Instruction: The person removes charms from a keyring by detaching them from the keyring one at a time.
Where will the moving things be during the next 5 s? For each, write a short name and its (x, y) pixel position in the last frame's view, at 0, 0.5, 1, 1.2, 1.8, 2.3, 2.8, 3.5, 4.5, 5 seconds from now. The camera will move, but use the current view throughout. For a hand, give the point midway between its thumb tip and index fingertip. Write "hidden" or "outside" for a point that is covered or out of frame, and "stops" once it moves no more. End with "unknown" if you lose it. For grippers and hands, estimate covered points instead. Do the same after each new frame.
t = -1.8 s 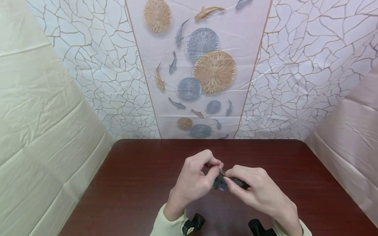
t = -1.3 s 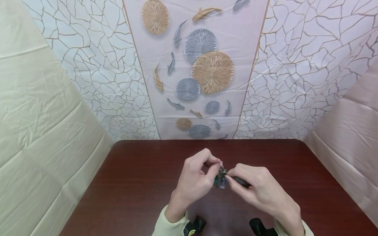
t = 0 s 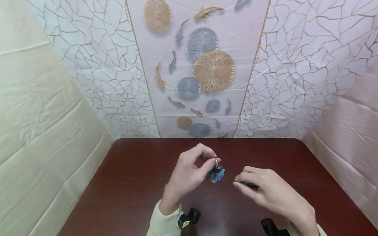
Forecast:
dark grey elongated charm: (249, 186) (262, 187) (266, 179) (269, 178) hidden hidden hidden (273, 189) stops
right hand: (239, 186) (254, 188) (260, 181) (263, 181) (267, 182) (266, 186) (268, 186) (270, 180) (255, 171) (242, 166)

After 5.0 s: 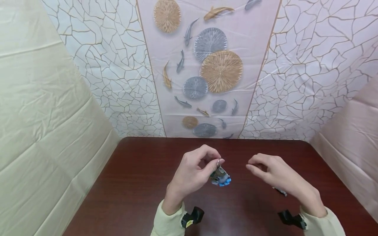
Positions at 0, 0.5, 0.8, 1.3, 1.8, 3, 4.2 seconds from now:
keyring with key and charms: (220, 176) (220, 176) (221, 175) (220, 176) (220, 176) (228, 180) (232, 175)
blue and orange figure charm: hidden hidden hidden hidden hidden (245, 176) (251, 171)
left hand: (224, 160) (224, 160) (225, 160) (226, 160) (226, 160) (230, 167) (233, 170)
right hand: (250, 167) (245, 167) (238, 170) (227, 175) (227, 172) (233, 172) (237, 167)

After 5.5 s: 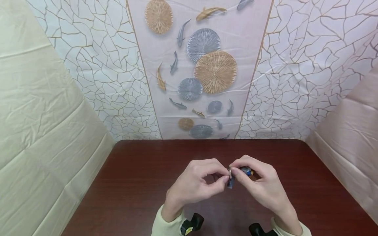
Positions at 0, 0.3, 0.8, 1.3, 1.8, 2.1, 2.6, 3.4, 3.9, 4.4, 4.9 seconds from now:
keyring with key and charms: (230, 178) (230, 179) (231, 176) (231, 172) (235, 169) (235, 169) (236, 171) (232, 184) (230, 184) (227, 184) (225, 180)
blue and orange figure charm: (246, 171) (248, 172) (249, 173) (247, 174) (252, 175) (253, 175) (253, 173) (251, 174) (248, 176) stops
left hand: (231, 178) (231, 179) (229, 176) (231, 172) (237, 171) (238, 172) (238, 171) (234, 166) (233, 171) (228, 171) (225, 169)

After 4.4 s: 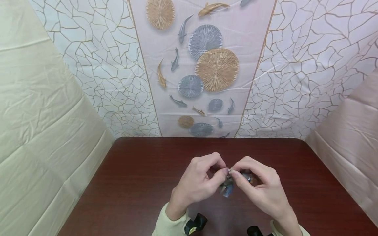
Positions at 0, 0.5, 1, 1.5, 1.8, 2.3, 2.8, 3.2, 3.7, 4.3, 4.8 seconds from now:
keyring with key and charms: (227, 184) (226, 179) (228, 181) (226, 181) (226, 181) (226, 181) (224, 181) (223, 180) (222, 178) (215, 169) (214, 168)
blue and orange figure charm: (248, 178) (248, 178) (249, 181) (248, 181) (248, 181) (247, 179) (242, 178) (239, 178) (241, 178) (243, 182) (244, 175)
left hand: (229, 170) (226, 168) (232, 166) (226, 168) (227, 168) (228, 166) (225, 166) (223, 166) (223, 164) (218, 159) (218, 156)
right hand: (235, 173) (233, 174) (235, 176) (233, 176) (234, 177) (234, 175) (230, 176) (230, 177) (231, 177) (234, 185) (236, 176)

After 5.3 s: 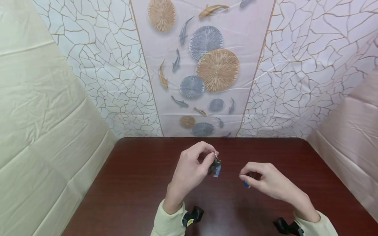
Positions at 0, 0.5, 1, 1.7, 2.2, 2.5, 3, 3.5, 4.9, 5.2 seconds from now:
keyring with key and charms: (215, 167) (214, 165) (214, 166) (215, 166) (216, 166) (215, 166) (217, 166) (217, 166) (223, 172) (223, 172)
blue and orange figure charm: (246, 184) (256, 184) (262, 188) (264, 192) stops
left hand: (219, 153) (216, 152) (216, 152) (217, 152) (217, 153) (216, 152) (217, 153) (219, 153) (226, 163) (227, 163)
right hand: (244, 178) (252, 178) (259, 181) (262, 186) (264, 184) (262, 178) (246, 168) (232, 165) stops

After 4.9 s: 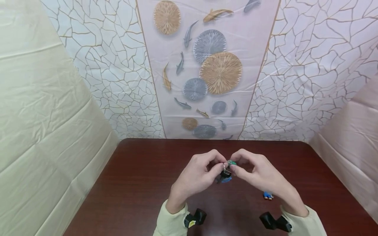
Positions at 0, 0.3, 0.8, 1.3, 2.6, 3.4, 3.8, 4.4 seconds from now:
right hand: (234, 165) (236, 165) (237, 164) (238, 169) (233, 172) (232, 175) (234, 175) (235, 176)

